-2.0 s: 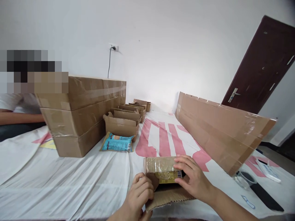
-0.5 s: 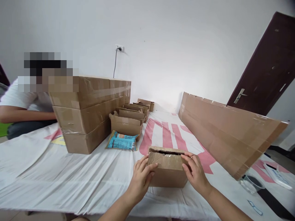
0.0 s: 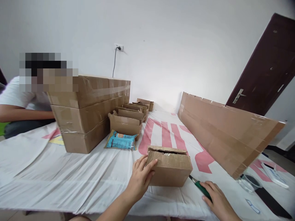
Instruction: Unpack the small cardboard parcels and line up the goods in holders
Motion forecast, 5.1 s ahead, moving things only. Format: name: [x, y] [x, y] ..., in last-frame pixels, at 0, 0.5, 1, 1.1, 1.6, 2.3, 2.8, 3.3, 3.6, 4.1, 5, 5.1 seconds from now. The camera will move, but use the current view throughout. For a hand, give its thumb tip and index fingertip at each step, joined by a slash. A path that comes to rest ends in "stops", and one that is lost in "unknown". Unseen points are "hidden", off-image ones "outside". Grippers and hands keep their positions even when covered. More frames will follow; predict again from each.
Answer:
small brown cardboard parcel: [168, 167] [168, 166] [168, 166] [169, 166] [168, 166] [169, 166] [168, 165] [167, 164] [167, 165] [168, 164] [167, 173] [167, 173]
green utility knife: [202, 188] [203, 177] [186, 181] [186, 180] [184, 176] [185, 179] [183, 177] [184, 175] [183, 176] [181, 165] [201, 181] [204, 193]
left hand: [149, 169]/[157, 161] [150, 169]/[157, 161] [150, 170]/[157, 162] [150, 170]/[157, 162] [150, 170]/[157, 163] [150, 170]/[157, 163] [150, 168]/[158, 163] [151, 168]/[158, 163] [150, 169]/[158, 163] [152, 171]/[160, 167] [152, 172]/[157, 166] [154, 174]/[159, 167]
right hand: [204, 194]/[199, 183] [207, 185]/[201, 171] [194, 190]/[185, 176] [194, 190]/[185, 176] [191, 184]/[184, 171] [193, 189]/[184, 175] [190, 186]/[183, 173] [188, 179]/[182, 171] [188, 182]/[183, 170] [186, 172]/[183, 161] [198, 178]/[198, 172] [188, 177]/[188, 171]

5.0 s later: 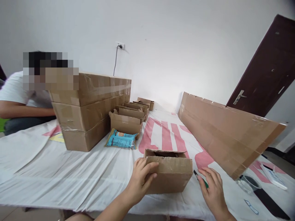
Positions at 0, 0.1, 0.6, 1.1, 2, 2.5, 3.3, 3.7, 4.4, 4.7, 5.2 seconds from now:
green utility knife: [203, 181] [208, 196] stops
left hand: [153, 171]/[158, 165] [155, 173]/[159, 166] [156, 176]/[159, 168] [154, 176]/[158, 168] [154, 175]/[158, 167] [154, 175]/[159, 167] [154, 175]/[158, 168] [154, 175]/[159, 167] [154, 175]/[158, 167] [154, 175]/[159, 168] [152, 178]/[151, 159]
right hand: [198, 178]/[198, 173] [189, 177]/[189, 171] [176, 164]/[174, 167] [191, 149]/[188, 149] [197, 165]/[195, 166] [189, 168]/[184, 165] [185, 160]/[182, 162] [185, 155]/[184, 158] [195, 157]/[194, 158] [188, 165]/[184, 169] [186, 157]/[182, 158]

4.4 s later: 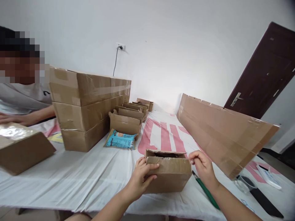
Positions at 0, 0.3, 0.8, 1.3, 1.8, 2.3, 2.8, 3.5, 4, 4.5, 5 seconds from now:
small brown cardboard parcel: [167, 173] [167, 173] [167, 173] [169, 175] [170, 176] [168, 175] [167, 175] [169, 179] [169, 177] [171, 177] [158, 159]
yellow snack box: hidden hidden hidden hidden hidden hidden hidden [170, 176] [169, 169] [170, 170] [190, 146]
left hand: [153, 175]/[158, 167] [154, 175]/[158, 168] [152, 177]/[151, 159] [153, 177]/[157, 171] [150, 176]/[156, 173] [151, 173]/[157, 171] [151, 173]/[156, 171] [155, 189]/[161, 185] [157, 188]/[163, 193] [156, 192]/[148, 154] [147, 176]/[138, 146]
right hand: [194, 158]/[193, 159] [187, 165]/[184, 169] [185, 157]/[181, 158] [189, 160]/[186, 165] [187, 160]/[183, 164] [182, 164]/[181, 166] [181, 169]/[178, 168] [179, 171]/[173, 165] [173, 172]/[171, 161] [176, 181]/[168, 166] [198, 158]/[203, 148]

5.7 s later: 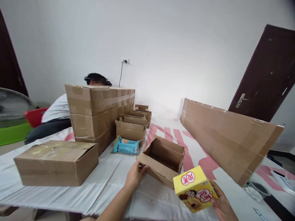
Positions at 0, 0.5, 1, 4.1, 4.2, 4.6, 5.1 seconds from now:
small brown cardboard parcel: [163, 161] [171, 157] [171, 157] [130, 154] [128, 151] [127, 153] [131, 145]
yellow snack box: [195, 190] [175, 191] [177, 193] [129, 161] [122, 160] [122, 168] [126, 157]
left hand: [146, 166]/[145, 166] [157, 176]/[157, 174] [165, 203]/[166, 179] [113, 163]/[109, 152] [111, 165]/[103, 153] [117, 170]/[108, 156] [124, 158]/[116, 147]
right hand: [214, 198]/[207, 181] [186, 190]/[186, 172] [194, 182]/[191, 184] [143, 168]/[147, 150] [143, 173]/[145, 154] [146, 181]/[143, 170] [146, 181]/[142, 176]

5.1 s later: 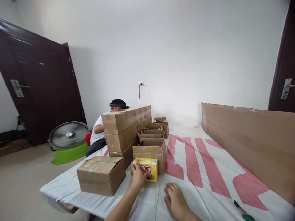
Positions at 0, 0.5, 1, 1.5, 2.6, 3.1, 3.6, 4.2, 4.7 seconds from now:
small brown cardboard parcel: [149, 158] [151, 152] [153, 144] stops
yellow snack box: [146, 170] [148, 164] [149, 155] [149, 150] [147, 153] stops
taped brown cardboard parcel: [101, 174] [101, 174] [101, 174] [101, 174] [101, 174] [106, 174] [166, 170] [175, 174] [186, 191]
left hand: [146, 171]/[138, 160] [147, 165]/[140, 154] [149, 157]/[143, 147] [148, 152]/[143, 143] [151, 195]/[150, 183] [93, 167]/[91, 167] [151, 174]/[150, 172] [157, 178]/[152, 160] [163, 188]/[159, 167]
right hand: [168, 198]/[164, 192] [168, 199]/[163, 193] [168, 199]/[164, 193] [168, 200]/[164, 192] [169, 196]/[165, 194] [168, 193]/[165, 192] [181, 178]/[179, 173] [195, 174]/[193, 169] unknown

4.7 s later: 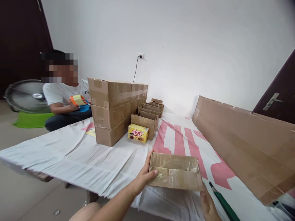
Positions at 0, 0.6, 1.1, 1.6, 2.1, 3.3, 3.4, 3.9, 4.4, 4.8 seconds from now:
green utility knife: [224, 203] [222, 178] [163, 166] [188, 175] [193, 168] [207, 156] [208, 160] [209, 194] [209, 195] [218, 205]
taped brown cardboard parcel: [175, 173] [181, 179] [180, 182] [180, 180] [179, 177] [178, 173] [177, 173] [177, 174] [179, 175] [181, 174]
left hand: [155, 170]/[152, 149] [159, 175]/[159, 150] [159, 174]/[159, 150] [159, 173]/[160, 151] [160, 171]/[159, 150] [159, 164]/[158, 148] [159, 165]/[158, 149] [164, 172]/[162, 160] [164, 173]/[165, 168] [164, 173]/[164, 171]

